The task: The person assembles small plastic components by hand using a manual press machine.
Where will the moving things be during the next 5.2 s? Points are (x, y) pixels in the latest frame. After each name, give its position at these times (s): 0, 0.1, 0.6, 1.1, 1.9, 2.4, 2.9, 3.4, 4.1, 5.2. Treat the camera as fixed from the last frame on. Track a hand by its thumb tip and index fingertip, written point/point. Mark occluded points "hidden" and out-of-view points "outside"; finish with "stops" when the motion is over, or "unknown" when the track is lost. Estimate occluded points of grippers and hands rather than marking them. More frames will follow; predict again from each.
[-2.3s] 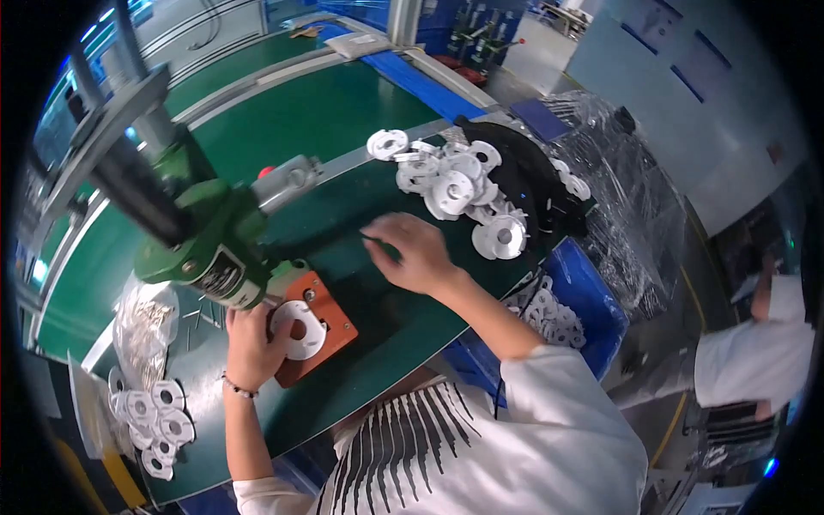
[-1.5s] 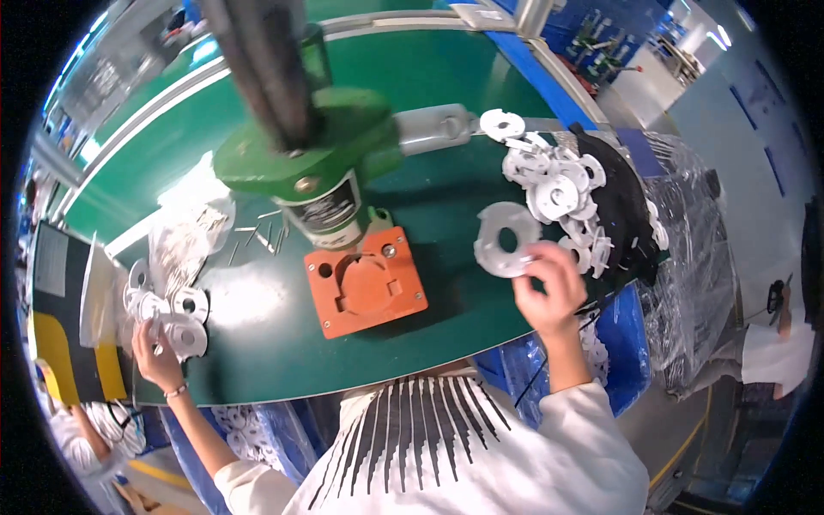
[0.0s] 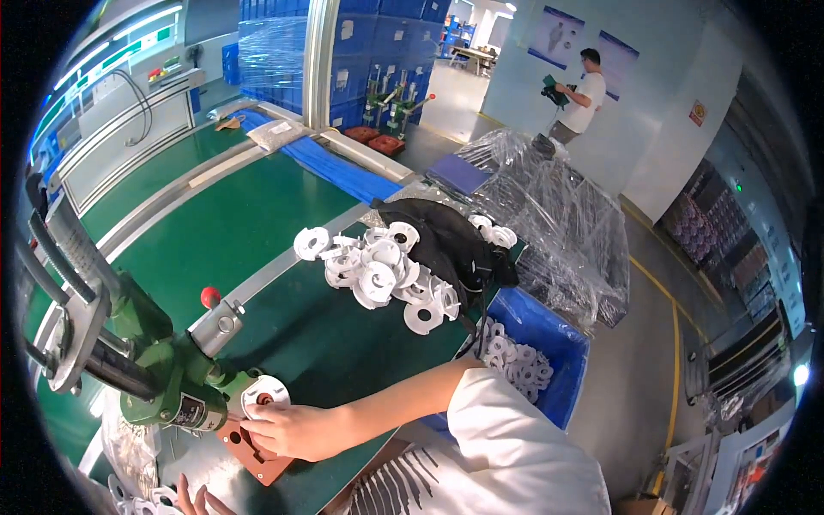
white plastic ring plate: (265, 398) (263, 397) (257, 405) (265, 408) (259, 410) (270, 423) (271, 418) (268, 429) stops
small metal pin: hidden hidden hidden hidden hidden hidden hidden hidden (162, 433) (266, 471)
left hand: (204, 491)/(203, 488) (203, 489)/(200, 485) (214, 492)/(200, 485) (215, 490)/(213, 485) outside/(531, 485) outside/(557, 509) outside outside/(325, 510) (163, 441)/(155, 436) (284, 482)/(280, 476)
right hand: (287, 452)/(271, 438) (275, 438)/(248, 421) (257, 434)/(248, 427) (301, 413)/(273, 406) (291, 427)/(257, 397) (298, 443)/(279, 422) (294, 447)/(276, 416) (286, 455)/(260, 425) (319, 432)/(299, 390) (270, 477)/(269, 469)

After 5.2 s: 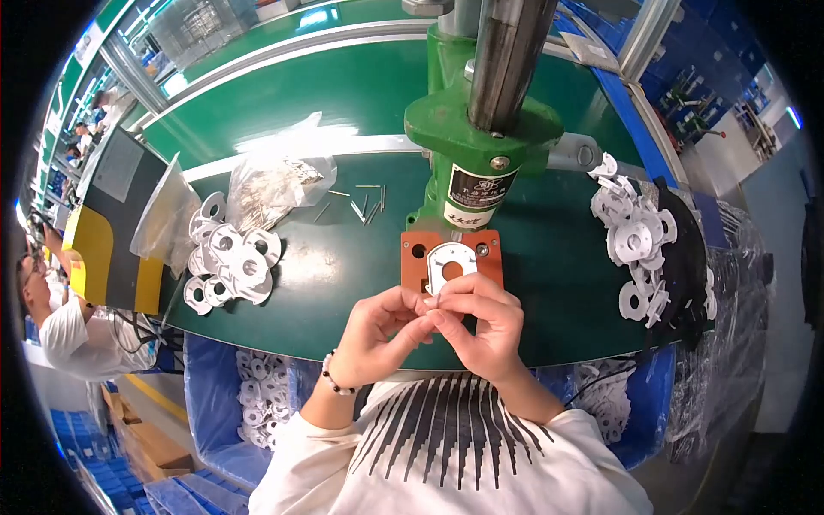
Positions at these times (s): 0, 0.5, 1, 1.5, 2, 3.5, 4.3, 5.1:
press lever with red knob: hidden hidden hidden hidden hidden (495, 146) (528, 85) (510, 140)
small metal pin: (429, 304) (440, 319) (444, 242) (449, 245) hidden hidden hidden hidden
left hand: (432, 326)/(430, 317) (429, 333)/(441, 323) (431, 246)/(433, 235) (443, 249)/(440, 241) (443, 252)/(442, 243) (496, 99)/(481, 116) unknown
right hand: (431, 313)/(436, 304) (437, 331)/(428, 324) (451, 317)/(458, 294) (450, 320)/(457, 298) (447, 316)/(456, 296) (443, 309)/(454, 293) (443, 307)/(454, 287) (445, 320)/(452, 301)

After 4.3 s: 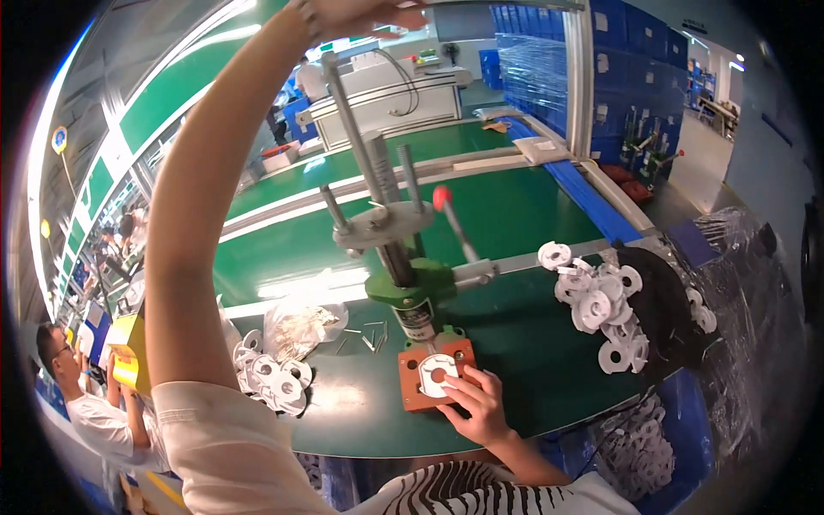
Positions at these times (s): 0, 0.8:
press lever with red knob: (457, 232) (477, 266)
left hand: outside/(424, 8) (454, 197)/(459, 221)

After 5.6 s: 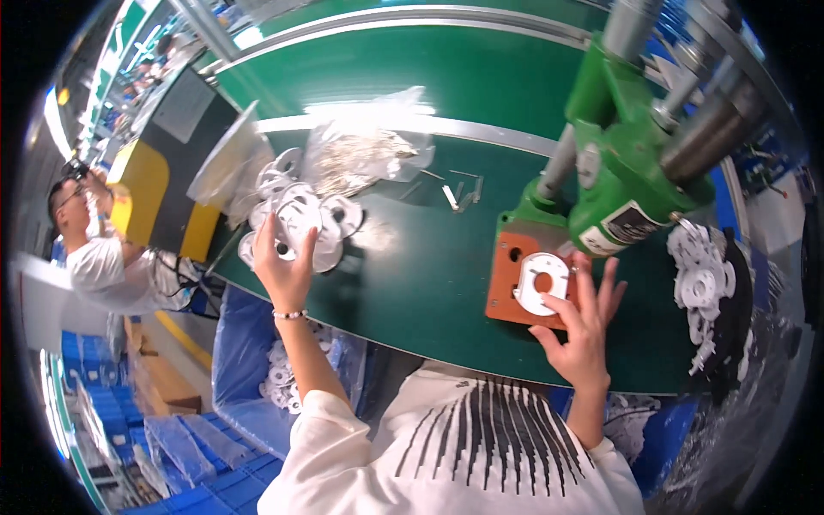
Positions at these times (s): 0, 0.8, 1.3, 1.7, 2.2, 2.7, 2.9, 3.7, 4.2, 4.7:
white plastic ring plate: (296, 216) (305, 190) stops
small metal pin: hidden (443, 193) (440, 186) (532, 265) (537, 252) (536, 253) (536, 253) (539, 254) hidden hidden
left hand: (309, 230)/(270, 213) (432, 192)/(443, 184) (437, 192)/(439, 188) (522, 269)/(526, 255) (530, 256)/(531, 249) (532, 254)/(528, 249) (532, 253)/(528, 248) (536, 252)/(531, 246) (534, 258)/(537, 253) (501, 199)/(504, 166)
right hand: (531, 326)/(547, 301) (542, 354)/(561, 334) (546, 350)/(559, 335) (545, 351)/(557, 335) (520, 339)/(540, 310) (520, 336)/(535, 309) (522, 335)/(535, 309) (525, 333)/(534, 310) (527, 336)/(536, 314) (530, 330)/(539, 307)

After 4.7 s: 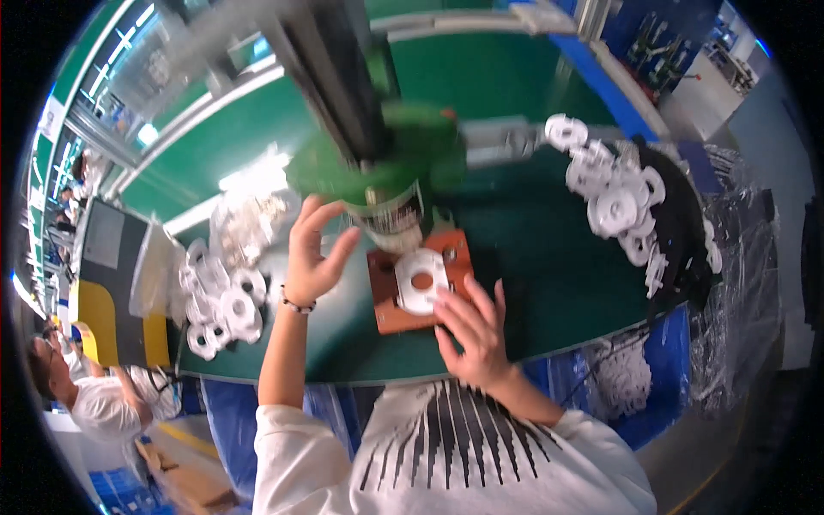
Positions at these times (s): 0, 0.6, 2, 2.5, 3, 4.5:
white plastic ring plate: (421, 281) (425, 286) (416, 288) (416, 288) (416, 288) (322, 303)
press lever with red knob: hidden (471, 132) (532, 251) outside outside (472, 9)
left hand: (359, 229)/(349, 198) (433, 49)/(434, 69) (569, 416)/(568, 397) unknown
right hand: (441, 331)/(437, 308) (435, 335)/(432, 314) (626, 367)/(632, 352) (584, 320)/(594, 299) (529, 319)/(531, 308) unknown

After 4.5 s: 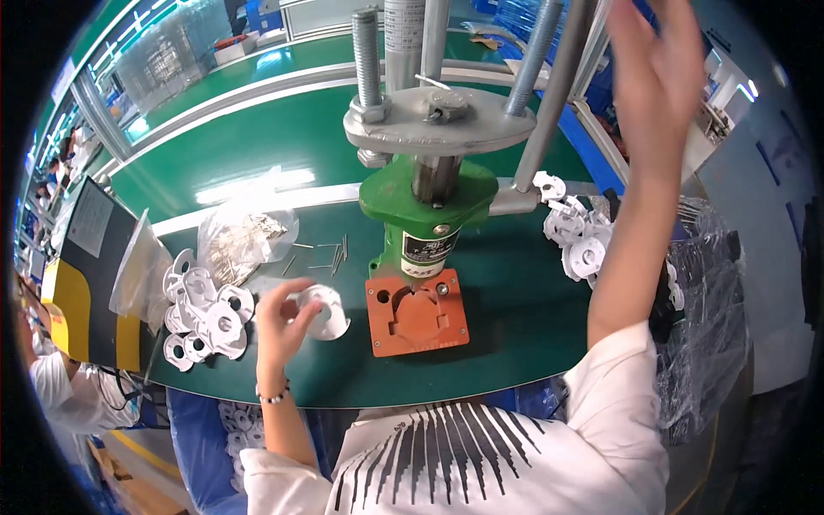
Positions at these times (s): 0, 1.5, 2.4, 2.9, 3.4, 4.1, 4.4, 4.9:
white plastic ring plate: (321, 313) (293, 338) (269, 349) (178, 278) hidden hidden hidden hidden
white plastic ring plate: hidden hidden hidden hidden (622, 306) (428, 333) (429, 307) (427, 306)
press lever with red knob: (558, 84) hidden hidden (451, 170) (451, 170) hidden hidden hidden
left hand: (319, 302)/(313, 284) (300, 342)/(277, 296) (266, 347)/(263, 325) (155, 271)/(149, 263) (216, 283)/(213, 268) (414, 323)/(415, 297) (420, 291)/(421, 285) (428, 336)/(431, 297)
right hand: (630, 9)/outside (483, 325)/(486, 319) (481, 323)/(487, 320) (493, 330)/(495, 322) (616, 313)/(624, 313) (417, 378)/(437, 348) (427, 391)/(446, 362) (440, 371)/(462, 341)

